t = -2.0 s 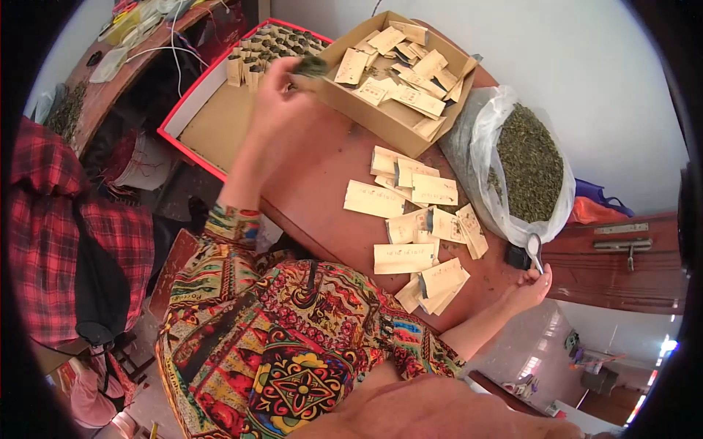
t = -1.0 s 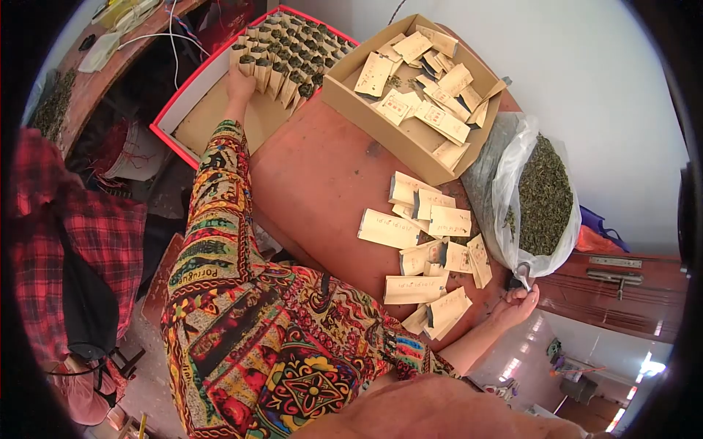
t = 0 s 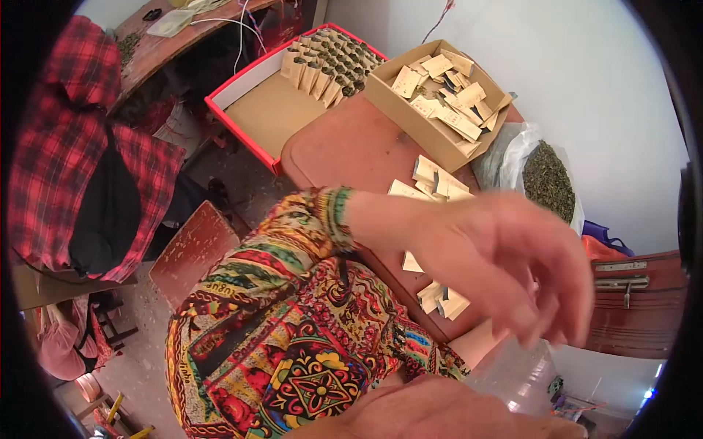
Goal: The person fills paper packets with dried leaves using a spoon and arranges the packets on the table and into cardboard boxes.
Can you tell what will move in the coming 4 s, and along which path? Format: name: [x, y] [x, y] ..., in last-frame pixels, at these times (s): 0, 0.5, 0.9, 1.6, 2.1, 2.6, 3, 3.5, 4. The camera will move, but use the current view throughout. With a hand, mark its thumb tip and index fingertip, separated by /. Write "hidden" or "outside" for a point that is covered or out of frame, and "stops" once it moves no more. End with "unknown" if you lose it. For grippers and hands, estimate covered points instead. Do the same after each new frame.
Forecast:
metal spoon: hidden hidden hidden [529, 253] [530, 259] [530, 267] [534, 266] [532, 268] [555, 252]
kraft paper packet: [492, 246] [492, 246] [492, 246] [492, 246] [492, 246] [492, 246] [495, 257] [497, 257] [510, 214]
left hand: [520, 336]/[568, 323] outside unknown

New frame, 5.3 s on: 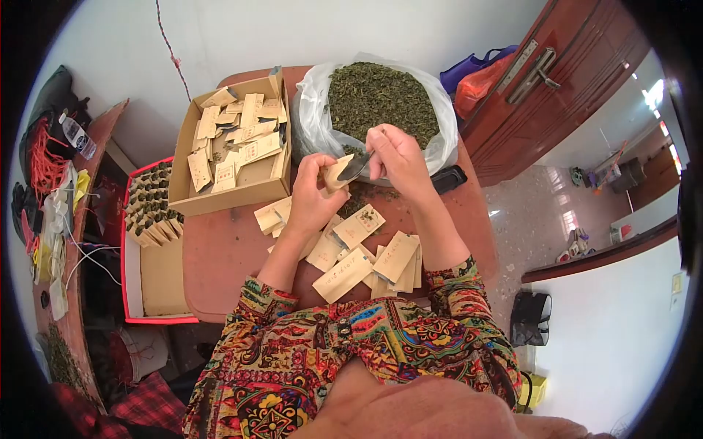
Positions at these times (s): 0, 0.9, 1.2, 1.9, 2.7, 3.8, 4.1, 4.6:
metal spoon: [356, 166] [364, 170] [370, 167] [380, 157] hidden [388, 140] stops
right hand: [373, 132]/[368, 150] [374, 148]/[368, 157] [380, 149]/[377, 152] [401, 134]/[390, 142] [394, 128]/[394, 129] [400, 127]/[396, 128] [391, 133]/[383, 137] [402, 122]/[391, 124]

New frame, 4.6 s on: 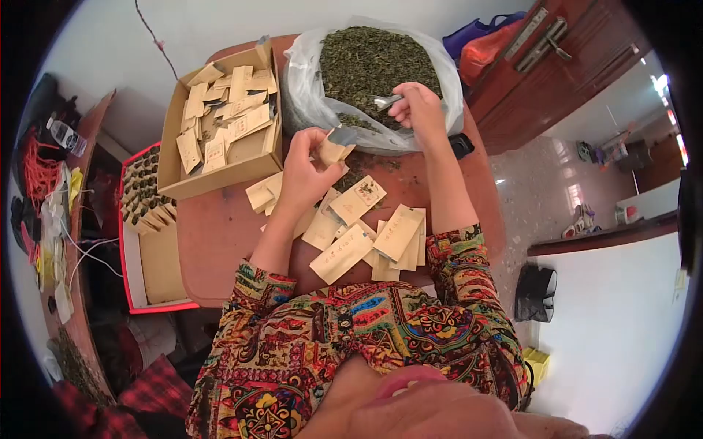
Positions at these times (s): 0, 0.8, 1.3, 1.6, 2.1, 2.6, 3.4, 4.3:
metal spoon: [387, 101] [381, 104] [384, 114] [390, 106] [370, 109] [336, 127] [382, 113] [371, 113]
kraft paper packet: [336, 147] [333, 145] [325, 137] [327, 137] stops
right hand: [406, 86]/[394, 89] [392, 95]/[383, 97] [402, 93]/[391, 100] [411, 90]/[399, 94] [397, 88]/[384, 95] [357, 123]/[350, 119] [400, 93]/[390, 100] [400, 86]/[387, 96]

